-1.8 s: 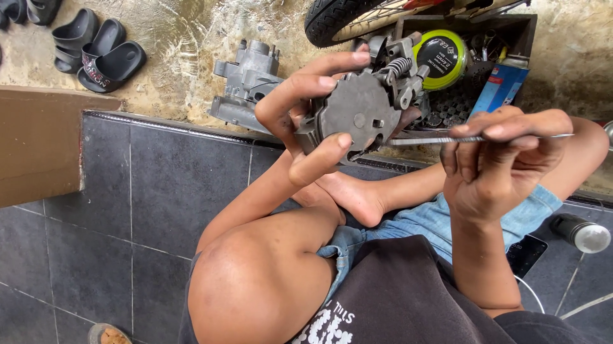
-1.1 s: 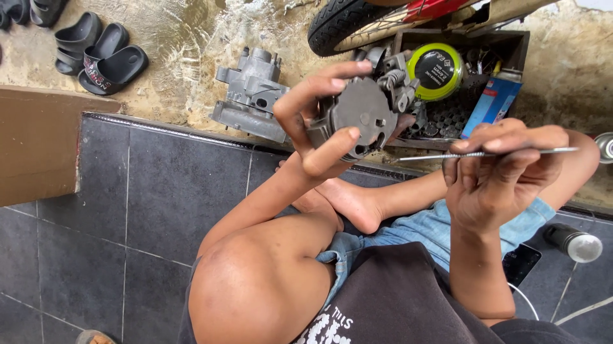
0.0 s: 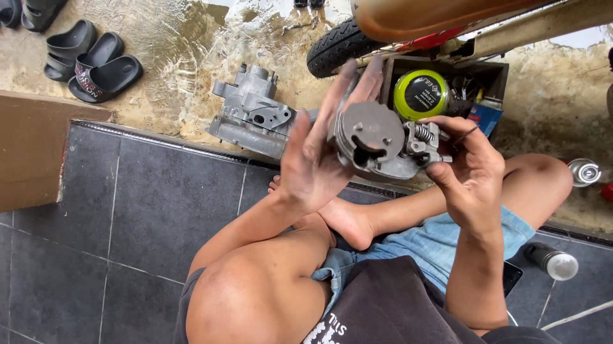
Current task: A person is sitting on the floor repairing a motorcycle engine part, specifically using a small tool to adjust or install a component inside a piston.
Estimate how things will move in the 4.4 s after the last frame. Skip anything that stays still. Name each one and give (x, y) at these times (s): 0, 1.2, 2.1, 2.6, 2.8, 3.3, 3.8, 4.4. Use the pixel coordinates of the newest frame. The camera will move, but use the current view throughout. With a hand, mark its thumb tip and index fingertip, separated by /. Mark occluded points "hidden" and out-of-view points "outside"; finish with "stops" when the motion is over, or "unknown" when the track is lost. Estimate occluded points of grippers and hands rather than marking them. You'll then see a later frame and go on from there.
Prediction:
metal gear selector assembly with toothed disc and spring: (378, 139) (390, 122) (376, 134) (379, 138) (383, 140) (383, 133) (380, 135) (385, 139)
thin metal pick tool: (464, 136) (575, 195) (439, 206) (465, 183) (458, 189) (470, 194) (469, 189) (461, 208)
left hand: (305, 112)/(355, 60) (384, 151)/(384, 50) (367, 117)/(388, 126) (374, 126)/(389, 120) (372, 120)/(398, 140) (364, 108)/(400, 116) (360, 110)/(396, 117) (366, 113)/(394, 126)
right hand: (433, 164)/(431, 120) (573, 186)/(537, 187) (430, 206)/(425, 184) (477, 172)/(454, 168) (468, 187)/(455, 179) (458, 185)/(449, 161) (468, 182)/(448, 168) (466, 217)/(437, 183)

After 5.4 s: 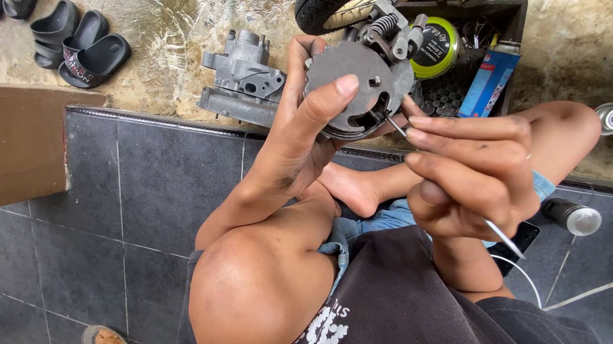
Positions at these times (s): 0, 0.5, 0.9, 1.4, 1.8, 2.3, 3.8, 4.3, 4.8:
metal gear selector assembly with toothed disc and spring: (356, 84) (364, 87) (355, 87) (348, 87) (346, 100) (348, 110) (349, 97) stops
thin metal pick tool: (452, 184) (433, 187) (464, 189) (413, 189) (401, 205) (442, 179) (429, 110) (425, 173) (430, 133)
left hand: (350, 82)/(326, 64) (382, 109)/(324, 67) (333, 74)/(328, 61) (322, 72)/(329, 63) (341, 104)/(322, 70) (350, 112)/(328, 77) (350, 102)/(319, 81) (347, 98)/(317, 77) (350, 104)/(321, 83)
right hand: (427, 190)/(414, 160) (413, 181)/(402, 156) (452, 202)/(441, 154) (397, 196)/(386, 157) (371, 203)/(362, 169) (433, 184)/(394, 171) (417, 111)/(375, 129) (419, 186)/(374, 157) (417, 138)/(370, 144)

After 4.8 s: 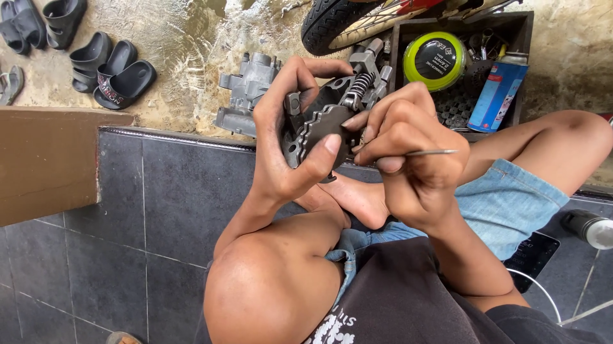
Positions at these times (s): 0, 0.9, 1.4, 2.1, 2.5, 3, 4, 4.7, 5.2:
metal gear selector assembly with toothed disc and spring: (332, 124) (345, 122) (345, 125) (340, 120) (333, 122) (320, 128) stops
thin metal pick tool: (407, 154) (429, 152) (425, 152) (445, 133) (418, 121) (408, 117) (447, 106) (357, 191) (342, 204)
left hand: (332, 131)/(311, 111) (343, 122)/(331, 106) (345, 116)/(331, 110) (329, 105)/(324, 101) (316, 107)/(324, 93) (308, 116)/(308, 107) (302, 102)/(315, 102) (289, 104)/(315, 104) (291, 100)/(315, 105)
right hand: (390, 160)/(359, 162) (410, 159)/(373, 163) (411, 159)/(377, 162) (460, 131)/(425, 137) (418, 98)/(414, 101) (400, 118)/(401, 121) (439, 102)/(450, 102) (354, 198)/(369, 196) (355, 207)/(336, 196)

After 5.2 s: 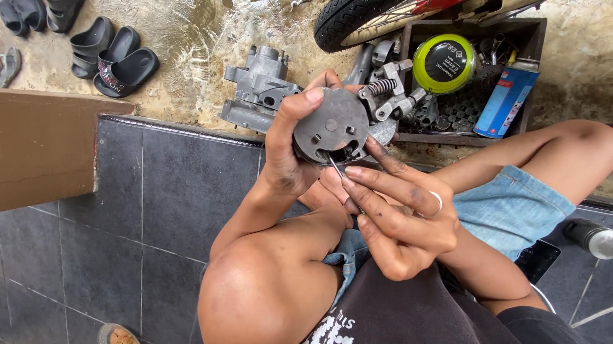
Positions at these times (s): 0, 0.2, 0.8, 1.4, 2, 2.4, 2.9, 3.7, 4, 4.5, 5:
metal gear selector assembly with toothed disc and spring: (340, 122) (338, 120) (344, 123) (336, 134) (339, 140) (336, 138) (335, 127) (324, 120) (327, 123) (319, 129) (315, 124)
thin metal pick tool: (359, 203) (360, 201) (367, 208) (400, 198) (407, 191) (401, 171) (403, 166) (391, 135) (400, 135) (431, 158) (403, 177)
left hand: (314, 93)/(336, 100) (310, 90)/(334, 103) (322, 99)/(337, 103) (318, 122)/(320, 108) (321, 132)/(318, 119) (322, 127)/(316, 115) (317, 123)/(307, 110) (316, 116)/(303, 108) (320, 117)/(306, 110) (293, 112)/(301, 111) (282, 101)/(303, 103)
right hand: (373, 207)/(354, 194) (369, 206)/(372, 218) (370, 211)/(381, 222) (335, 177)/(397, 193) (334, 186)/(388, 194) (366, 165)/(388, 167) (379, 165)/(393, 166) (361, 133)/(381, 134) (370, 130)/(390, 131) (413, 159)/(432, 152) (381, 172)/(397, 164)

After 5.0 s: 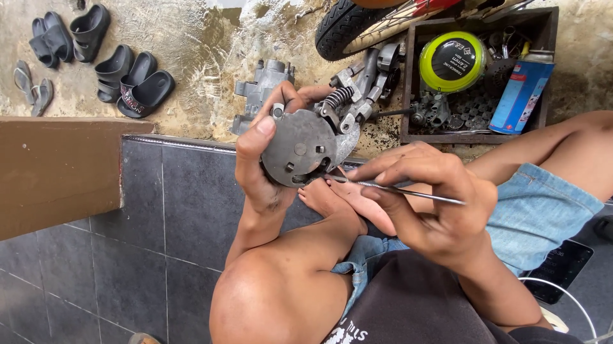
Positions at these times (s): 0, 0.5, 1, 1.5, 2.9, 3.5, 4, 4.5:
metal gear selector assembly with toothed disc and spring: (306, 141) (311, 139) (313, 144) (317, 148) (297, 156) (300, 153) (304, 151) (309, 144)
thin metal pick tool: (395, 189) (365, 190) (381, 160) (382, 182) (379, 156) (351, 191) (373, 175) (382, 129)
left hand: (271, 124)/(295, 122) (275, 119)/(303, 116) (279, 120)/(311, 115) (287, 132)/(304, 127) (269, 160)/(278, 143) (271, 150)/(277, 138) (278, 147)/(282, 139) (295, 142)/(294, 132)
right hand: (373, 184)/(388, 177) (338, 195)/(390, 211) (358, 151)/(395, 155) (361, 174)/(398, 207) (351, 158)/(391, 147) (327, 193)/(372, 208) (335, 166)/(383, 170) (354, 115)/(391, 121)

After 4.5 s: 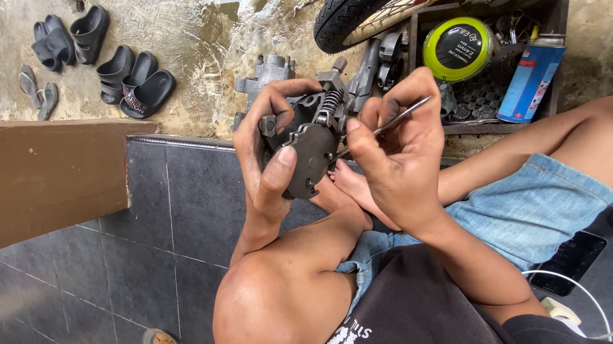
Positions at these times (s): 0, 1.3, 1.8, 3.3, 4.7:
metal gear selector assembly with toothed disc and spring: (306, 147) (294, 149) (295, 156) (295, 157) (283, 164)
thin metal pick tool: (383, 128) (431, 101) (425, 117) (426, 122) (444, 117)
left hand: (291, 147)/(291, 134) (259, 137)/(276, 133) (256, 149)/(280, 138) (254, 146)/(278, 137) (239, 154)/(272, 141)
right hand: (353, 114)/(392, 120) (419, 93)/(446, 83) (415, 117)/(426, 118) (424, 121)/(432, 117) (444, 116)/(454, 118)

